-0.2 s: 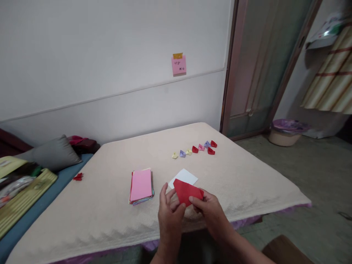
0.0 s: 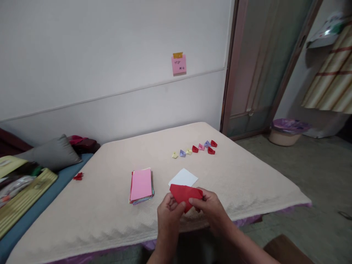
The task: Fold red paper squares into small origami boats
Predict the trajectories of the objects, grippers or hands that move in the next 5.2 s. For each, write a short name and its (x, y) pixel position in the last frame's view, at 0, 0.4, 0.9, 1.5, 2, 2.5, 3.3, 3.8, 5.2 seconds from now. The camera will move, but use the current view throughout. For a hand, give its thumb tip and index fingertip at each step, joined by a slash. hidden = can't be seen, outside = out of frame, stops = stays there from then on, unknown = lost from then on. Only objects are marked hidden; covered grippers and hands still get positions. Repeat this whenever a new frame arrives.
red origami paper: (186, 196) (184, 197) (185, 197) (185, 197) (185, 196) (185, 197) (183, 199) (187, 206) (187, 208)
left hand: (186, 201)/(182, 193) (178, 198)/(179, 196) (179, 196)/(167, 189) (177, 196)/(169, 192) (177, 196)/(175, 195) (174, 199)/(174, 196) (178, 200)/(172, 200) (184, 207)/(178, 196) (177, 198)/(180, 199)
right hand: (190, 199)/(192, 200) (191, 197)/(192, 192) (193, 194)/(198, 183) (193, 194)/(194, 186) (193, 194)/(195, 187) (194, 194)/(194, 191) (195, 201)/(197, 202) (191, 208)/(187, 187) (187, 210)/(179, 197)

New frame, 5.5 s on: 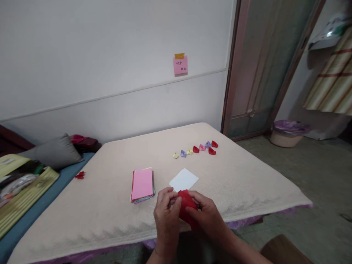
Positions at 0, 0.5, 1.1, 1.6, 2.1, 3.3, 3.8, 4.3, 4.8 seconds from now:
red origami paper: (188, 206) (188, 205) (187, 206) (185, 210) (188, 212) (190, 214) (186, 200) (186, 196) (187, 196)
left hand: (178, 197)/(180, 197) (181, 197)/(181, 197) (182, 198)/(184, 199) (178, 196)/(180, 199) (184, 198)/(179, 203) (192, 210)/(189, 215) (186, 201)/(185, 210) (189, 201)/(187, 210) (189, 202)/(188, 210)
right hand: (188, 209)/(180, 196) (189, 205)/(183, 198) (185, 206)/(181, 197) (187, 213)/(179, 200) (188, 214)/(185, 203) (194, 201)/(193, 188) (194, 197)/(191, 193) (192, 197)/(191, 193) (191, 193)/(191, 197)

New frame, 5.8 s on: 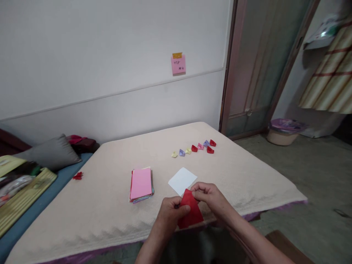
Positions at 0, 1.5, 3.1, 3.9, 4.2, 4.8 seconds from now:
red origami paper: (189, 209) (186, 191) (182, 196) (184, 191) stops
left hand: (191, 207)/(189, 213) (175, 195)/(178, 195) (183, 197)/(182, 198) (184, 196)/(187, 200) stops
right hand: (192, 193)/(192, 195) (198, 186)/(195, 190) unknown

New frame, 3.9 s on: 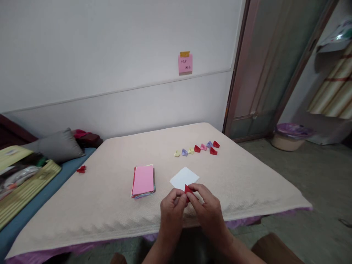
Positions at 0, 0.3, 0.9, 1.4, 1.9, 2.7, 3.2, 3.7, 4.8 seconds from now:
red origami paper: (188, 190) (187, 190) (187, 189) (187, 193) (190, 197) (195, 201) (182, 201) (189, 206) (182, 200)
left hand: (187, 194)/(189, 198) (185, 194)/(188, 199) (186, 195)/(189, 199) (184, 194)/(188, 198) (187, 197)/(191, 201) (187, 205)/(189, 210) (177, 189)/(174, 193) (178, 189)/(180, 193) (177, 193)/(180, 201)
right hand: (191, 192)/(188, 189) (191, 191)/(187, 189) (191, 190)/(188, 190) (189, 190)/(188, 196) (191, 188)/(190, 191) (195, 185)/(201, 194) (191, 201)/(195, 205) (190, 201)/(190, 194) (186, 199)/(181, 198)

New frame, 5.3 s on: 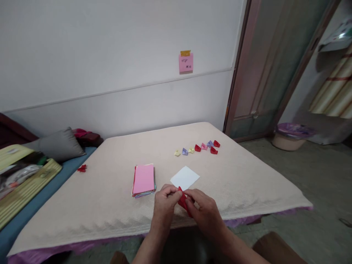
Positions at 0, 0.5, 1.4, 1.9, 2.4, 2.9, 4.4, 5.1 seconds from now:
red origami paper: (184, 201) (187, 206) (182, 194) (183, 193) (183, 197) (184, 188) (180, 196) (181, 197)
left hand: (181, 193)/(182, 196) (183, 194)/(179, 188) (173, 186)/(170, 188) (173, 184)/(168, 186) (178, 187)/(174, 188) (185, 194)/(186, 199) (178, 187)/(172, 188) (176, 187)/(172, 184)
right hand: (188, 198)/(181, 195) (188, 201)/(184, 198) (195, 188)/(197, 185) (196, 195)/(194, 190) (194, 203)/(187, 199) (193, 197)/(186, 194) (191, 204)/(186, 200) (191, 204)/(187, 202)

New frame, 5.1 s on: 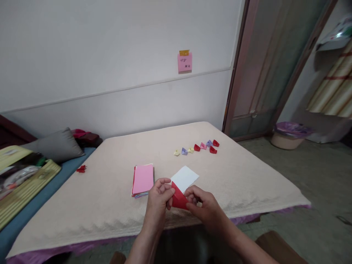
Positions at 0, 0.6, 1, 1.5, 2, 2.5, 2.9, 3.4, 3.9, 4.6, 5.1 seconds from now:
red origami paper: (179, 197) (184, 201) (184, 205) (184, 204) (188, 195) (188, 192) (187, 191) (186, 198) (187, 196) (186, 194) (184, 191)
left hand: (175, 187)/(171, 184) (176, 187)/(176, 189) (178, 189)/(178, 192) (179, 191)/(176, 189) (183, 197)/(187, 201) (188, 202)/(188, 192) (187, 196)/(177, 182) (186, 195)/(181, 188) (185, 198)/(189, 198) (184, 204)/(191, 205) (181, 197)/(185, 202)
right hand: (190, 204)/(186, 201) (191, 198)/(187, 202) (188, 202)/(184, 202) (188, 203)/(184, 203) (193, 196)/(189, 196) (193, 195)/(189, 193) (192, 195)/(188, 194) (191, 197)/(187, 197) (193, 195)/(187, 191) (191, 198)/(185, 192) (194, 205)/(186, 205)

